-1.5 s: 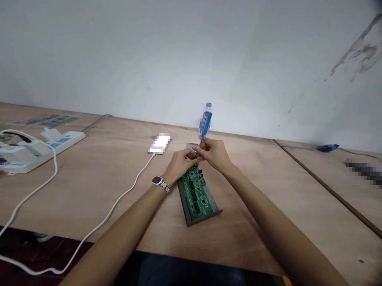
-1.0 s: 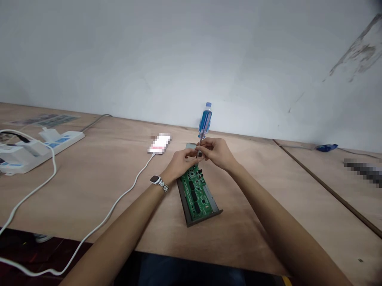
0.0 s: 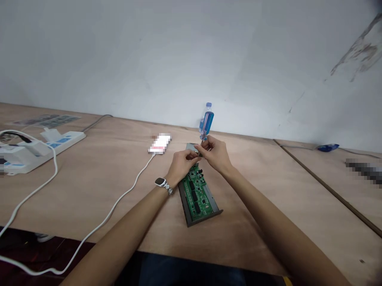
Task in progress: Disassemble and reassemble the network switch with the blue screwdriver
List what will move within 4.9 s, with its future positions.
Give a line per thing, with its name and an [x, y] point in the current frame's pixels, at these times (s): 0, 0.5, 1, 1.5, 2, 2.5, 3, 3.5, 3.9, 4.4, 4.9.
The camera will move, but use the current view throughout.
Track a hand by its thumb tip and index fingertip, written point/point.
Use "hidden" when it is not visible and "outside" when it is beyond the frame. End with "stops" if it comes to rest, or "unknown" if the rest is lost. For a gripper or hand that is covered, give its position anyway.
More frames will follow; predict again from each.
blue-handled screwdriver: [205, 136] [204, 138] [205, 137] [206, 137] [207, 138] [209, 141] [229, 144] [228, 182] [234, 195] stops
network switch base with green circuit board: [198, 195] [198, 195] [198, 195] [198, 195] [199, 194] [198, 195] [201, 191] [205, 182] [205, 182] [205, 177] [202, 166]
dark gray metal switch cover: [190, 147] [190, 147] [190, 147] [190, 147] [190, 147] [190, 147] [190, 147] [190, 147] [206, 149] [207, 135] [240, 152]
left hand: [202, 157]/[199, 159] [202, 159]/[202, 158] [200, 157]/[202, 161] [201, 158]/[202, 163] [202, 159]/[206, 161] [202, 162]/[203, 159] [190, 180]/[183, 186] [197, 172]/[187, 179] [196, 173]/[188, 178] [197, 168]/[195, 169] [195, 156]/[190, 146]
right hand: [196, 145]/[203, 149] [199, 149]/[198, 152] [197, 145]/[203, 150] [200, 141]/[202, 141] [200, 138]/[210, 143] [201, 148]/[207, 153] [220, 151]/[224, 161] [220, 177]/[223, 184] [211, 157]/[212, 156] [210, 143]/[210, 137] [239, 154]/[236, 147]

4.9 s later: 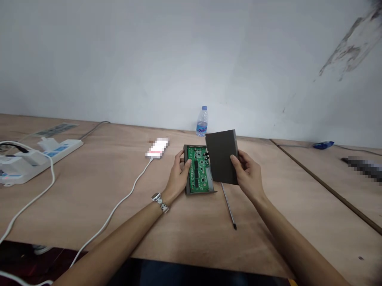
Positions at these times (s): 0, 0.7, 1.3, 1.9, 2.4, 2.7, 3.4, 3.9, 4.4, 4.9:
network switch base with green circuit board: [199, 169] [195, 171] [193, 171] [201, 173] [204, 165] [214, 160] [198, 152] [191, 163] stops
dark gray metal switch cover: [223, 156] [208, 171] [207, 172] [205, 173] [207, 165] [216, 160] [198, 152] [191, 163] stops
right hand: [233, 155]/[231, 149] [219, 164]/[212, 166] [217, 165]/[211, 167] [213, 168]/[208, 165] [217, 171]/[213, 159] [225, 165]/[224, 155] [210, 164]/[206, 151] [204, 170]/[198, 161] [202, 177]/[199, 166] [221, 188]/[226, 188]

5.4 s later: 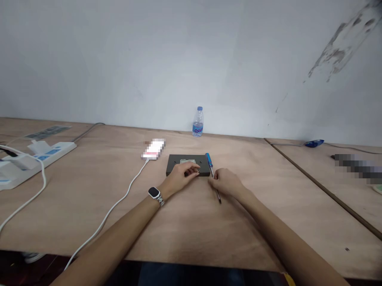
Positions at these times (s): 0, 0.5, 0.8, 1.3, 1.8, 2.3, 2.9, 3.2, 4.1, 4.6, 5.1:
blue-handled screwdriver: [213, 173] [223, 148] [232, 152] [230, 150] [209, 132] [200, 133] [197, 136] [197, 136] [200, 136] [201, 135] [197, 134]
left hand: [199, 173]/[201, 170] [199, 176]/[202, 168] [199, 176]/[201, 169] [200, 174]/[203, 168] [193, 172]/[193, 161] [200, 160]/[200, 162] [198, 162]/[200, 164] [200, 162]/[200, 160] [201, 159]/[199, 160] [200, 159]/[203, 159] [199, 159]/[202, 158]
right hand: [212, 178]/[217, 182] [210, 161]/[210, 165] [213, 160]/[212, 163] [210, 160]/[211, 164] [199, 148]/[203, 151] [193, 147]/[199, 150] [196, 150]/[194, 148] [196, 149]/[197, 152] [194, 148]/[203, 151] [196, 150]/[195, 153] [195, 149]/[198, 153]

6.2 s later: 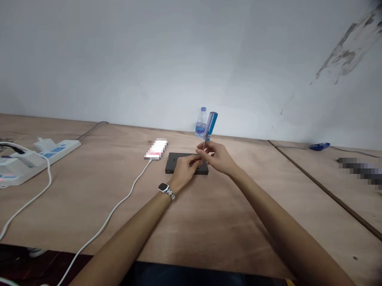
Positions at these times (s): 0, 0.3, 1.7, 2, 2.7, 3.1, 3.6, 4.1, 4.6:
blue-handled screwdriver: [207, 137] [206, 136] [229, 164] [229, 164] [230, 164] [232, 162] [211, 133] [204, 136] [204, 135]
network switch base with green circuit board: [187, 164] [187, 164] [190, 172] [187, 180] stops
dark gray metal switch cover: [187, 164] [187, 164] [190, 172] [187, 180] stops
left hand: [203, 159]/[205, 160] [201, 163]/[204, 162] [204, 171]/[192, 157] [204, 174]/[192, 161] [204, 176]/[202, 163] [206, 175]/[203, 163] [203, 158]/[207, 157] [201, 157]/[202, 157] [202, 156]/[198, 159]
right hand: [198, 150]/[200, 150] [200, 150]/[202, 153] [220, 165]/[221, 169] [221, 164]/[222, 169] [222, 164]/[223, 168] [224, 162]/[226, 165] [203, 143]/[203, 142] [198, 145]/[196, 142] [197, 145]/[199, 145]

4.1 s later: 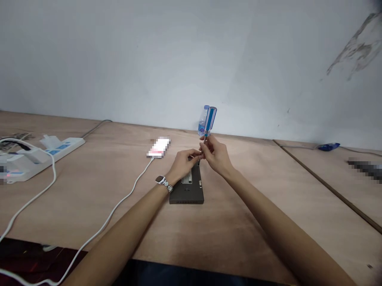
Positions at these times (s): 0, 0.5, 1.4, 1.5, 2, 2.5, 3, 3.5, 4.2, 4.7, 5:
right hand: [201, 144]/[199, 140] [200, 144]/[202, 144] [200, 142]/[203, 147] [201, 143]/[202, 147] [199, 144]/[204, 149] [198, 146]/[201, 147] [200, 147]/[199, 144] [202, 145]/[202, 146] [200, 148]/[198, 145] [201, 148]/[197, 141] [201, 145]/[198, 140]

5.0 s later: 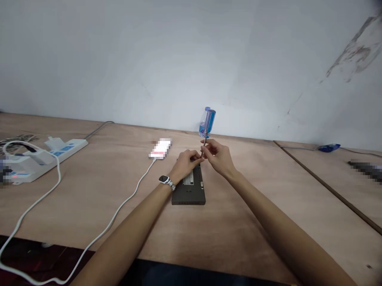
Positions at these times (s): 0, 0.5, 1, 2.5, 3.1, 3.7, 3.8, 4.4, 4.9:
blue-handled screwdriver: [207, 136] [214, 133] [230, 144] [218, 168] [220, 171] [221, 180] [221, 181] [219, 172] [219, 172]
network switch base with green circuit board: [189, 181] [189, 181] [189, 182] [199, 182] [198, 182] [198, 182] [199, 182] [203, 183] [205, 171]
dark gray metal switch cover: [189, 181] [189, 181] [189, 182] [199, 182] [198, 182] [198, 182] [199, 182] [203, 183] [205, 171]
left hand: [204, 159]/[201, 162] [203, 163]/[203, 162] [197, 165]/[196, 167] [203, 165]/[203, 164] [182, 158]/[183, 160] [186, 160]/[187, 155] [193, 165]/[190, 156] [197, 171]/[194, 160] [195, 161]/[194, 146]
right hand: [203, 147]/[200, 142] [207, 143]/[205, 140] [220, 149]/[220, 149] [213, 171]/[212, 170] [215, 173]/[218, 177] [221, 181]/[221, 182] [222, 181]/[222, 181] [210, 179]/[214, 179] [215, 171]/[214, 160]

